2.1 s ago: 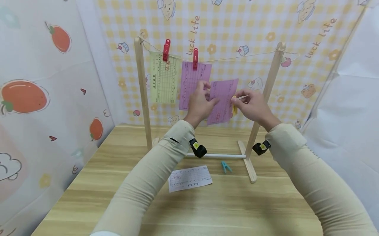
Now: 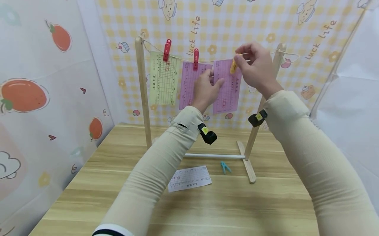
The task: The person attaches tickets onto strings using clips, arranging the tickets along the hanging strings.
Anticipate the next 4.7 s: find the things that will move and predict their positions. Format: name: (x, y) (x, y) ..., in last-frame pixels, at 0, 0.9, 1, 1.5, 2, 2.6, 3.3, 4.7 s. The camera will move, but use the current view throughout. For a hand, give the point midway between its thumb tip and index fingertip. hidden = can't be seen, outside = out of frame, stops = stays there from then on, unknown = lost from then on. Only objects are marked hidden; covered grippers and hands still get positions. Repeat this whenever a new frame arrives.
yellow clip: (234, 65) (229, 51) (229, 51) (227, 58) (227, 61) stops
left hand: (220, 77) (218, 77) (218, 77) (218, 77) (217, 79) (217, 79) (216, 80) (212, 86)
right hand: (234, 53) (235, 40) (235, 40) (232, 46) (230, 51) (231, 52) (225, 53) (228, 66)

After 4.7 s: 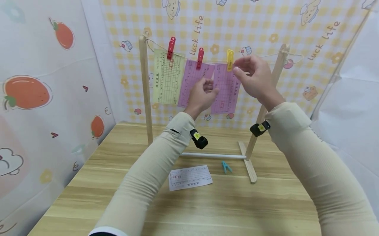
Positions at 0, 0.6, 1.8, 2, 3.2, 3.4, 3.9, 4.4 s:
left hand: (216, 85) (204, 96) (195, 135) (194, 142) (189, 173) stops
right hand: (233, 65) (237, 81) (231, 129) (230, 136) (227, 163) (225, 168) stops

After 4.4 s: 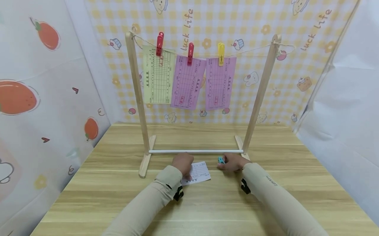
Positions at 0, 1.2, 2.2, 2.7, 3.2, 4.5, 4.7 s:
white ticket: (189, 174) (191, 173) (190, 165) (197, 160) (201, 154) (214, 140) (216, 136)
blue clip: (221, 161) (222, 164) (221, 165) (223, 165) (224, 160) (235, 151) (237, 149)
left hand: (187, 174) (188, 173) (189, 163) (196, 158) (198, 152) (210, 136) (212, 134)
right hand: (220, 166) (222, 170) (223, 170) (225, 170) (225, 162) (232, 148) (233, 146)

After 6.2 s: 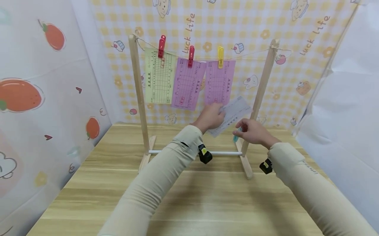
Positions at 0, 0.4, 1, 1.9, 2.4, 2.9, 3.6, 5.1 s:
white ticket: (229, 116) (233, 110) (235, 103) (239, 96) (241, 92) (244, 88) (248, 85) (249, 84)
blue clip: (237, 136) (238, 130) (241, 120) (245, 100) (247, 86) (250, 73) (253, 49) (253, 57)
left hand: (225, 110) (228, 105) (230, 98) (234, 92) (235, 88) (237, 84) (239, 79) (242, 80)
right hand: (234, 131) (236, 125) (239, 115) (244, 93) (247, 77) (249, 62) (259, 37) (258, 46)

